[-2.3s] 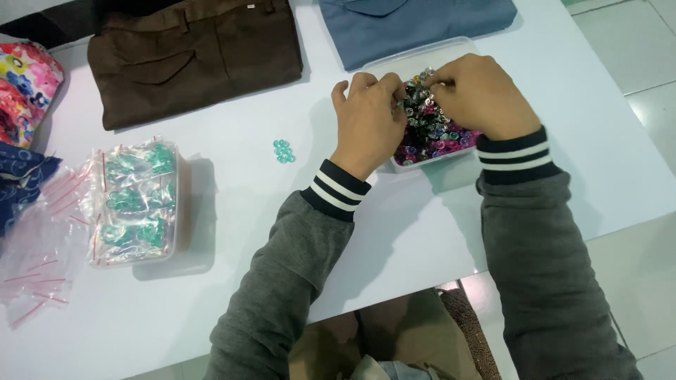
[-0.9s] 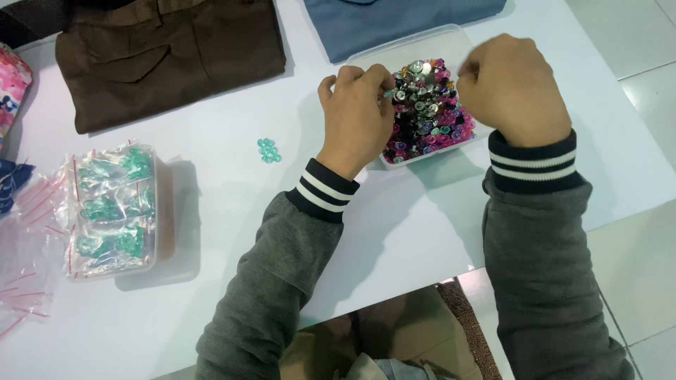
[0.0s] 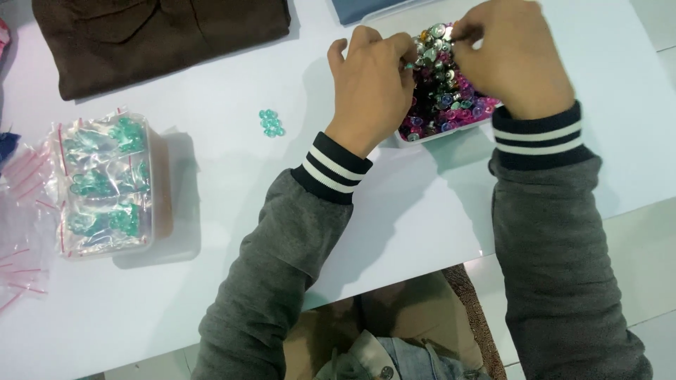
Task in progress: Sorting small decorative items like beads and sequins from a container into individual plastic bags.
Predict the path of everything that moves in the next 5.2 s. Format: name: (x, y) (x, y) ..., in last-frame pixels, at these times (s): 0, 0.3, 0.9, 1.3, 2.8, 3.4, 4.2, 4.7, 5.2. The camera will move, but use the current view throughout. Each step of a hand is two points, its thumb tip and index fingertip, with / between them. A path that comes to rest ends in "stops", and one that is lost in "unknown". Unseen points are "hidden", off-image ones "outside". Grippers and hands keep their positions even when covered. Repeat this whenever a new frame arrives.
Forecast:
left hand: (400, 72)/(412, 58) (393, 79)/(412, 66) (395, 76)/(407, 67) (390, 83)/(408, 66) (390, 78)/(407, 54) (385, 85)/(411, 57) (405, 60)/(414, 54) (388, 68)/(407, 56) (394, 69)/(409, 56)
right hand: (461, 42)/(455, 36) (455, 70)/(430, 65) (447, 50)/(446, 45) (443, 75)/(462, 92) (449, 63)/(450, 73) (454, 68)/(434, 67) (430, 43)/(415, 19) (435, 66)/(445, 79) (420, 78)/(419, 65)

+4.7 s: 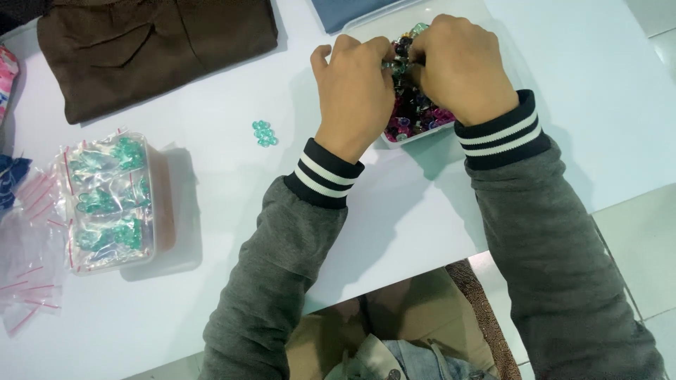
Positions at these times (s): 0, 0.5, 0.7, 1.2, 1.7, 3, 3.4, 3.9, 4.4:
bunch of translucent green buttons: (264, 133) (264, 133) (264, 133) (264, 133) (264, 133) (264, 133) (271, 133) (277, 132) (282, 119)
left hand: (371, 71)/(389, 58) (378, 72)/(392, 58) (379, 72)/(393, 61) (391, 61)/(401, 46) (376, 64)/(374, 47) (255, 161)/(251, 147) (255, 163)/(258, 143) (253, 161)/(247, 130) (226, 173)/(234, 149)
right hand: (419, 66)/(429, 77) (405, 79)/(403, 66) (419, 61)/(426, 61) (410, 30)/(418, 45) (393, 42)/(389, 36) (273, 160)/(267, 138) (272, 161)/(267, 137) (269, 173)/(262, 131) (279, 173)/(258, 117)

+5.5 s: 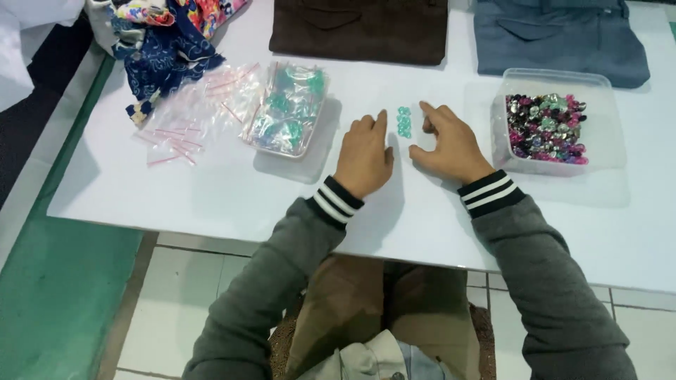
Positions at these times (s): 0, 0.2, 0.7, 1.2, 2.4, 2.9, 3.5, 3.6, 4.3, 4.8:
left hand: (385, 150)/(381, 114) (398, 140)/(395, 106) (399, 138)/(396, 107) (373, 207)/(367, 172) (198, 173)/(180, 160) (194, 165)/(192, 165) (203, 162)/(196, 162) (197, 163)/(194, 160) (189, 145)/(191, 143) (184, 154)/(189, 147)
right hand: (410, 150)/(420, 106) (404, 138)/(414, 104) (402, 140)/(410, 102) (399, 172)/(415, 177) (230, 208)/(254, 214) (214, 206)/(235, 211) (234, 206)/(253, 209) (239, 208)/(259, 212) (260, 213)/(280, 219) (264, 212)/(282, 219)

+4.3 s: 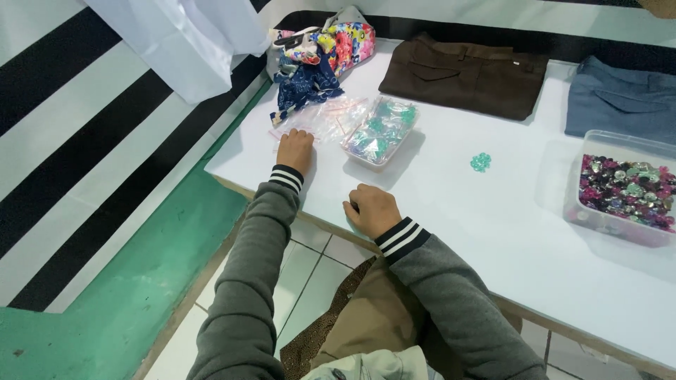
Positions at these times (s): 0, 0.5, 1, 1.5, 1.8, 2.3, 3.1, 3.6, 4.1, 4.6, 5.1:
small clear zip bag with red seal: hidden (298, 137) (294, 133) (376, 95) (487, 87) (503, 117) (498, 127) (506, 126) (506, 130) (500, 126) (499, 127)
left hand: (305, 146)/(307, 146) (301, 151)/(305, 148) (287, 123)/(287, 123) (385, 92)/(380, 90) (505, 100)/(496, 103) (503, 118)/(498, 119) (494, 125)/(499, 119) (499, 142)/(514, 109) (508, 143)/(515, 114) (504, 135)/(509, 110) (502, 130)/(507, 111)
right hand: (344, 202)/(357, 211) (347, 202)/(358, 212) (347, 204)/(360, 213) (402, 158)/(408, 157) (492, 106)/(498, 107) (508, 119)/(506, 112) (505, 127)/(509, 109) (516, 124)/(517, 115) (516, 123)/(518, 120) (515, 125)/(516, 122) (495, 138)/(493, 130)

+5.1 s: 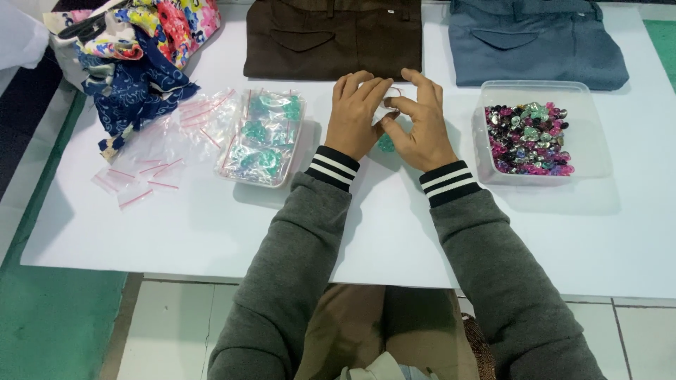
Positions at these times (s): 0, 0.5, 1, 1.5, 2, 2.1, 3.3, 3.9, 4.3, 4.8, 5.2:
small clear zip bag with red seal: (388, 103) (389, 105) (382, 101) (377, 99) (376, 100) (377, 100) (390, 104) (377, 94) stops
left hand: (391, 104)/(390, 82) (397, 115)/(393, 87) (393, 111)/(385, 80) (390, 104)/(379, 75) (391, 105)/(379, 77) (391, 104)/(379, 77) (406, 110)/(394, 79) (393, 100)/(377, 72) stops
right hand: (387, 120)/(383, 110) (378, 126)/(388, 113) (426, 96)/(415, 89) (405, 141)/(384, 115) (402, 142)/(379, 131) (401, 139)/(381, 131) (412, 92)/(405, 75) (384, 162)/(386, 129) (382, 159)/(398, 140) (386, 154)/(397, 144) (397, 146)/(395, 144)

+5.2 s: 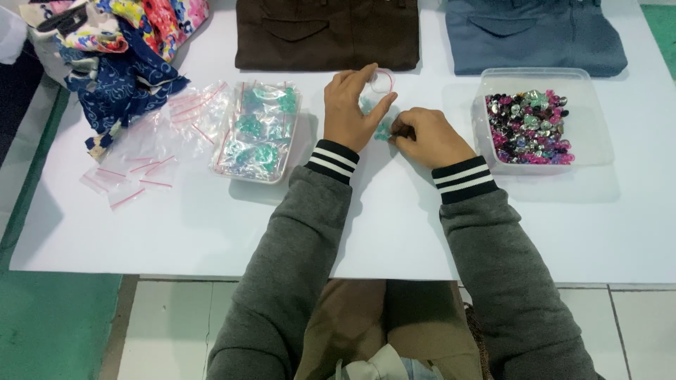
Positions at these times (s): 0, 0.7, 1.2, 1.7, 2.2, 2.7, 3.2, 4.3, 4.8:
bunch of translucent green buttons: (382, 132) (378, 129) (378, 129) (363, 101) (363, 101) (375, 105) (368, 100) (386, 109) (396, 122)
small clear zip bag with red seal: (376, 90) (378, 93) (374, 84) (368, 83) (371, 85) (384, 92) (375, 86) (396, 97) (398, 94)
left hand: (394, 96)/(377, 67) (396, 97)/(380, 69) (392, 88)/(375, 63) (385, 86)/(368, 62) (388, 88)/(370, 62) (404, 98)/(388, 70) (392, 90)/(375, 64) (413, 104)/(400, 75) (409, 110)/(403, 74)
right hand: (395, 139)/(393, 137) (407, 97)/(403, 90) (422, 77)/(414, 59) (399, 129)/(386, 138) (398, 113)/(389, 110) (415, 79)/(407, 59) (386, 146)/(379, 132) (420, 82)/(414, 70) (406, 99)/(401, 101)

